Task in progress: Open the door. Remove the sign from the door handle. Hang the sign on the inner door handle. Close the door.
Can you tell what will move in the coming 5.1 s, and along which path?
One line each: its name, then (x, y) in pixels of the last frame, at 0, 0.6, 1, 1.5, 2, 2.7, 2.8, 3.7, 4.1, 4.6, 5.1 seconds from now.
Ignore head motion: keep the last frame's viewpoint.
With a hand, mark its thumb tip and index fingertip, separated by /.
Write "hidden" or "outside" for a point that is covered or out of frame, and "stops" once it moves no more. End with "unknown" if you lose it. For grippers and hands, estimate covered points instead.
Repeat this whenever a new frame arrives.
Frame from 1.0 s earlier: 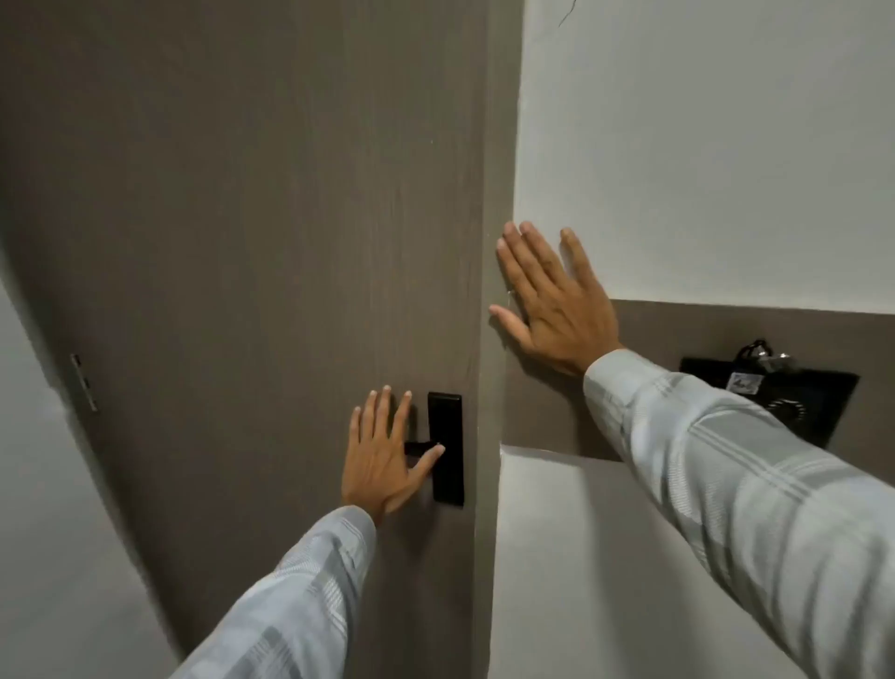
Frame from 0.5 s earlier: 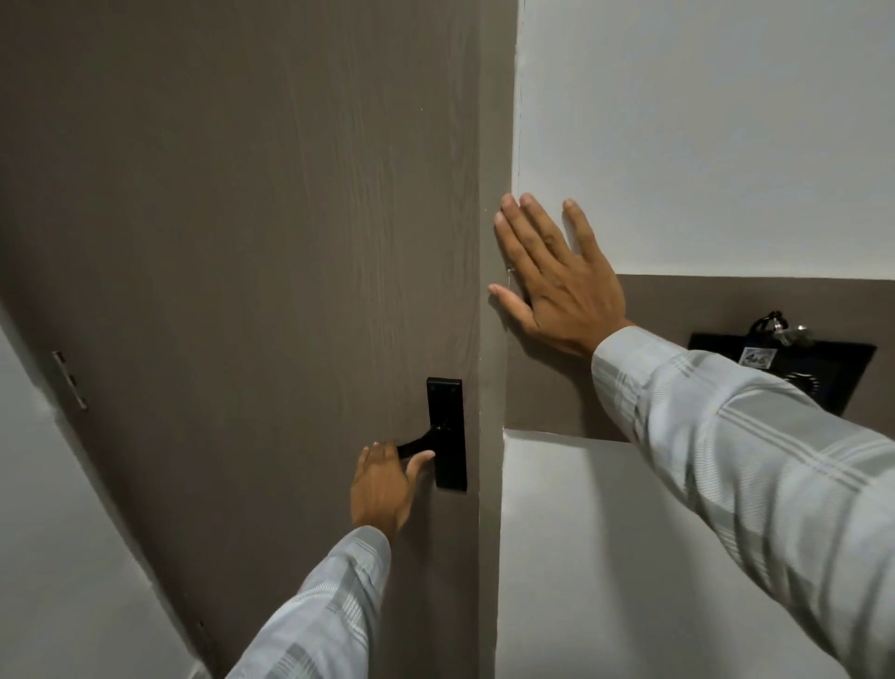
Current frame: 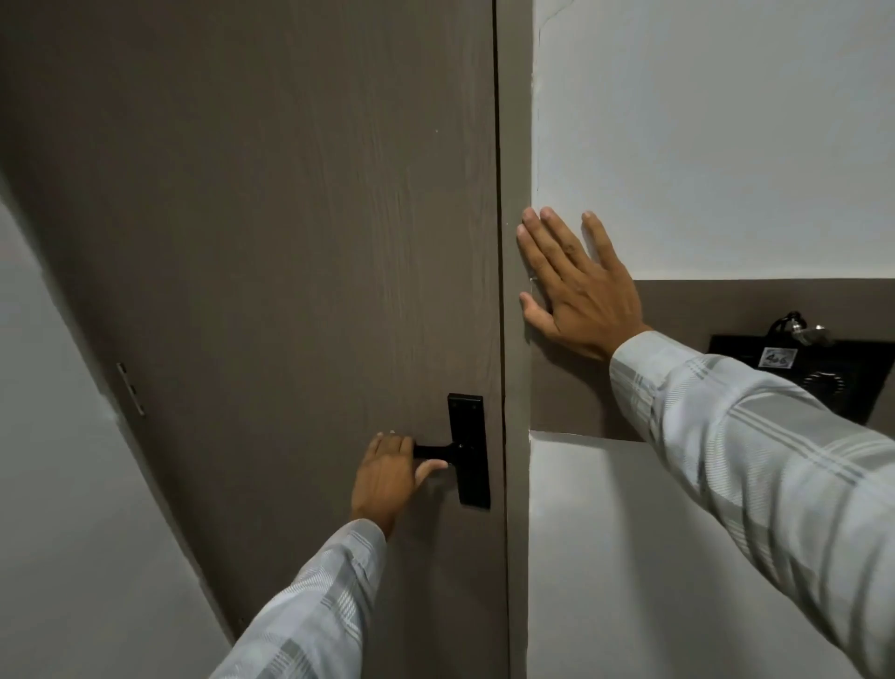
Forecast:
brown wooden door with black lever handle: (308, 322) (299, 309) (314, 329) (356, 397) (347, 461) outside outside outside outside outside (352, 595)
white do-not-disturb hanger sign: hidden (549, 512) (549, 512) (437, 571) (406, 558) outside outside outside outside hidden hidden
left hand: (442, 459)/(408, 448) (414, 478)/(381, 484) (384, 517)/(338, 490) (397, 556)/(344, 478) (396, 580)/(337, 504) outside outside outside outside outside/(744, 657) outside
right hand: (521, 289)/(524, 220) (528, 333)/(530, 272) (500, 474)/(487, 414) (403, 575)/(407, 506) (390, 523)/(377, 528) outside outside outside outside (850, 644)/(811, 604) (284, 510)/(258, 381)

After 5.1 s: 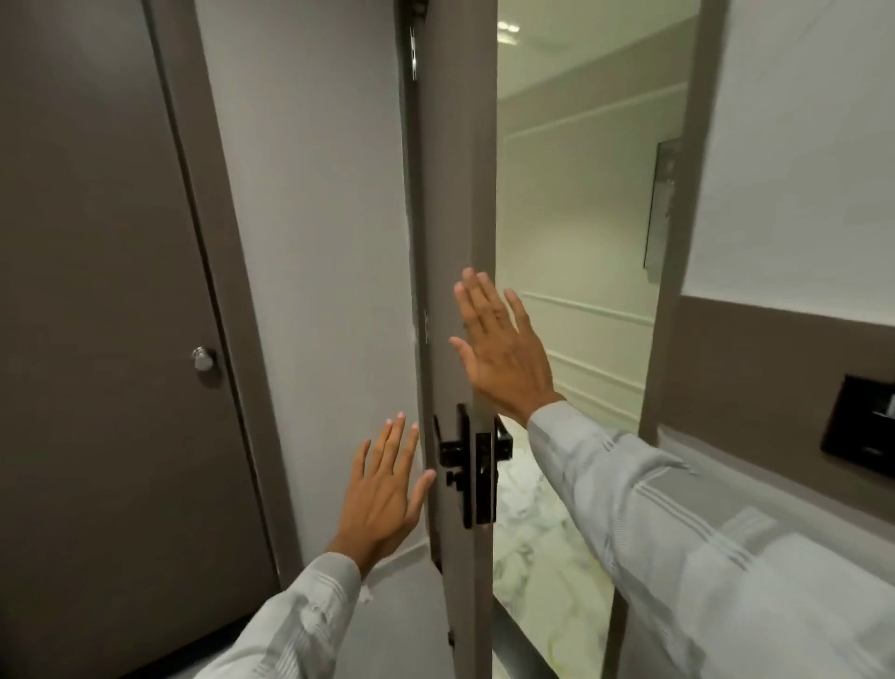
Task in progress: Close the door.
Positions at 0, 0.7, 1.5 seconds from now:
brown wooden door with black lever handle: (459, 322) (513, 296) (523, 288)
left hand: (428, 472)/(412, 423) (531, 452)/(515, 404) (613, 434)/(605, 395)
right hand: (460, 340)/(467, 290) (535, 315)/(538, 268) (638, 291)/(662, 260)

